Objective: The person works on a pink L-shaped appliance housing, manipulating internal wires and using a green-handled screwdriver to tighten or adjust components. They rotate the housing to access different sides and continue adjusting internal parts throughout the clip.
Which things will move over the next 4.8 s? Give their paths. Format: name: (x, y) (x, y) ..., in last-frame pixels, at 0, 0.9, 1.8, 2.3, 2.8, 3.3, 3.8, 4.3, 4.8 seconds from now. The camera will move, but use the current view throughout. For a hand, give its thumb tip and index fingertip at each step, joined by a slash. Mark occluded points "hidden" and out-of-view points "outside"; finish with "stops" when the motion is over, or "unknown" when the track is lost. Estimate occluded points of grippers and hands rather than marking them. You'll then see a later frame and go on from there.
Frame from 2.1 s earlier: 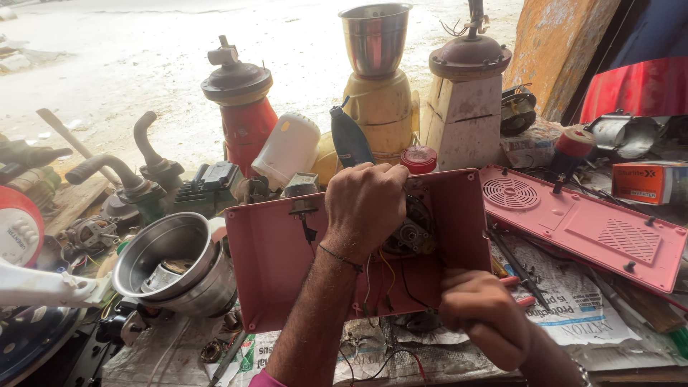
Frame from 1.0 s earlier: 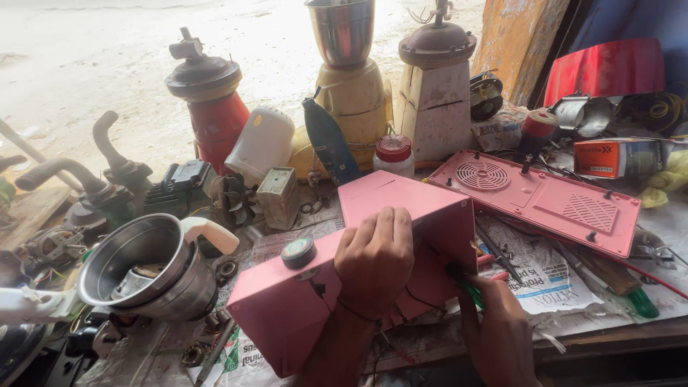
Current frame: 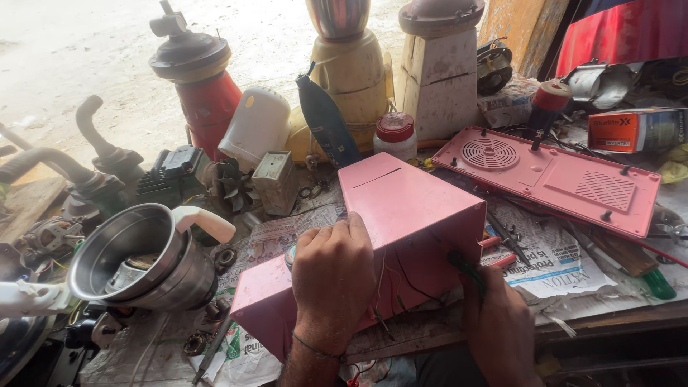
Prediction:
green-handled screwdriver: (467, 269) (463, 273) (458, 282) (464, 279) (419, 299) (391, 298) (391, 295) (391, 294) hidden
left hand: (355, 238)/(350, 226) (365, 242)/(350, 223) (354, 239)/(349, 225) (355, 240)/(349, 226) (373, 252)/(355, 222) (317, 278)/(309, 255) (323, 278)/(312, 255) (324, 279)/(313, 250) (325, 274)/(315, 257)
right hand: (467, 282)/(475, 268) (466, 291)/(473, 263) (459, 288)/(467, 262) (460, 284)/(466, 264) (432, 328)/(425, 292) (399, 315)/(394, 278) (399, 314)/(395, 277) (399, 309)/(395, 276) (389, 302)/(391, 274)

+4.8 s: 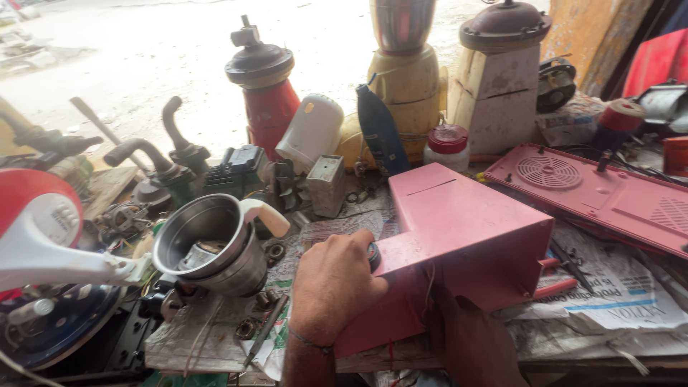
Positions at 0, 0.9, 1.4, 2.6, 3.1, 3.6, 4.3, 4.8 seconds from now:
left hand: (373, 277)/(364, 259) (374, 280)/(362, 265) (370, 280)/(360, 268) (361, 287)/(356, 258) stops
right hand: (431, 314)/(434, 286) (440, 335)/(426, 317) (439, 337)/(422, 320) (415, 350)/(394, 337) (431, 386)/(391, 361) (440, 371)/(388, 357) (425, 367)/(392, 357) (418, 374)/(382, 350)

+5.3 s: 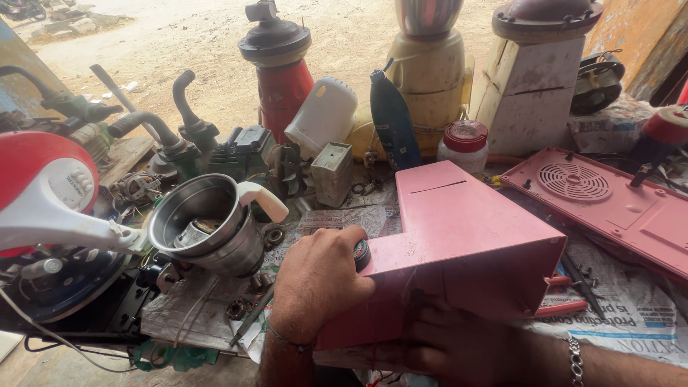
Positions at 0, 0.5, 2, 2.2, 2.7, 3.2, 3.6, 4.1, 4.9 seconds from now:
green-handled screwdriver: (418, 300) (427, 303) (454, 304) (450, 303) (454, 305) (453, 303) stops
left hand: (357, 280)/(356, 257) (360, 276)/(357, 250) (367, 276)/(358, 257) (370, 275)/(362, 255) (375, 271)/(364, 252) (374, 274)/(365, 254) (376, 270)/(365, 252) stops
right hand: (424, 374)/(381, 353) (399, 368)/(371, 354) (456, 328)/(462, 299) (443, 331)/(460, 301) (449, 323)/(463, 300) (451, 328)/(458, 292) (453, 330)/(459, 302) (452, 328)/(465, 300) (453, 326)/(462, 297)

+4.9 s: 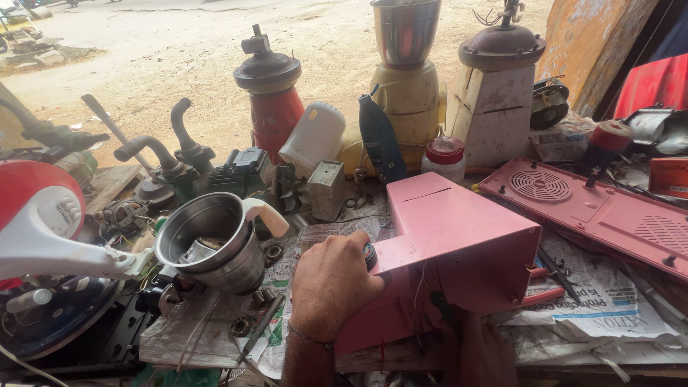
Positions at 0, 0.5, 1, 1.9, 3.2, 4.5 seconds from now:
green-handled screwdriver: (444, 306) (446, 305) (446, 305) (454, 304) (451, 306) (477, 326)
right hand: (445, 332)/(452, 303) (451, 326)/(464, 299) (452, 331)/(461, 297) (459, 329)/(458, 295) (454, 327)/(465, 303) (466, 333)/(500, 334)

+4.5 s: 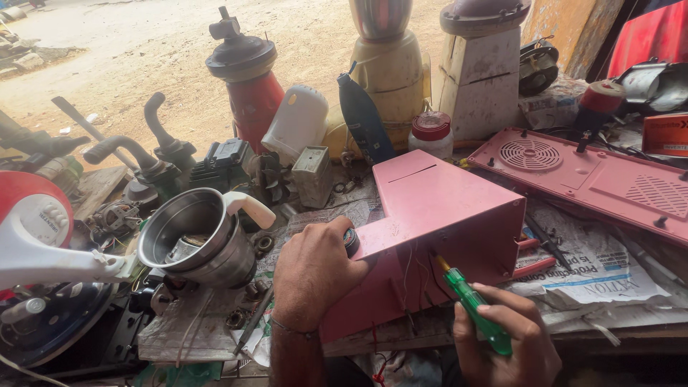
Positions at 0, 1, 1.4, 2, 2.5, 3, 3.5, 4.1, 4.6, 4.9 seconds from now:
pink L-shaped appliance housing: (406, 241) (390, 228) (390, 229) (390, 229) (391, 229) (390, 228) (391, 230) (396, 231) (404, 238) (403, 241)
green-handled screwdriver: (469, 301) (427, 224) (431, 223) (443, 217) (440, 222) (439, 221) (449, 216) hidden hidden hidden
left hand: (359, 262)/(346, 244) (374, 220)/(347, 199) (375, 222)/(348, 202) (375, 223)/(348, 203) (374, 224)/(348, 206) (374, 224)/(349, 206) (375, 226)/(349, 210) (372, 232)/(353, 216) (351, 254)/(352, 231) (353, 263)/(352, 238)
right hand: (458, 309)/(491, 308) (419, 231)/(429, 218) (424, 225)/(430, 211) (422, 218)/(444, 202) (422, 222)/(443, 212) (420, 223)/(443, 212) (423, 212)/(450, 205) (415, 254)/(409, 250) (407, 306)/(400, 289) (410, 326)/(397, 311)

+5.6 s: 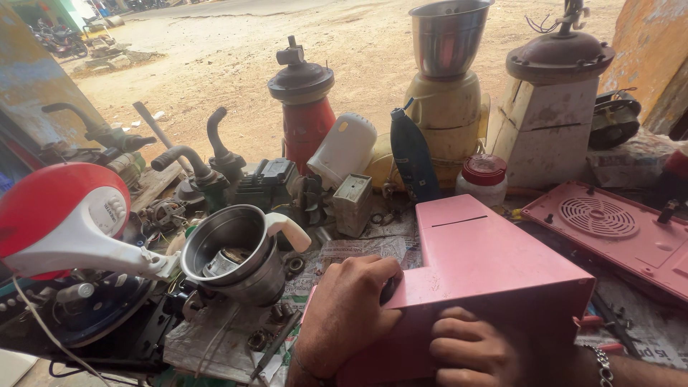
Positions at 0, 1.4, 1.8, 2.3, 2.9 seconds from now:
left hand: (395, 306)/(390, 287) (394, 306)/(391, 287) (410, 343)/(411, 316) (434, 325)/(443, 321) (431, 322)/(445, 323)
right hand: outside/(449, 371) outside/(434, 384) outside/(451, 372) (468, 379)/(449, 363) outside/(443, 373)

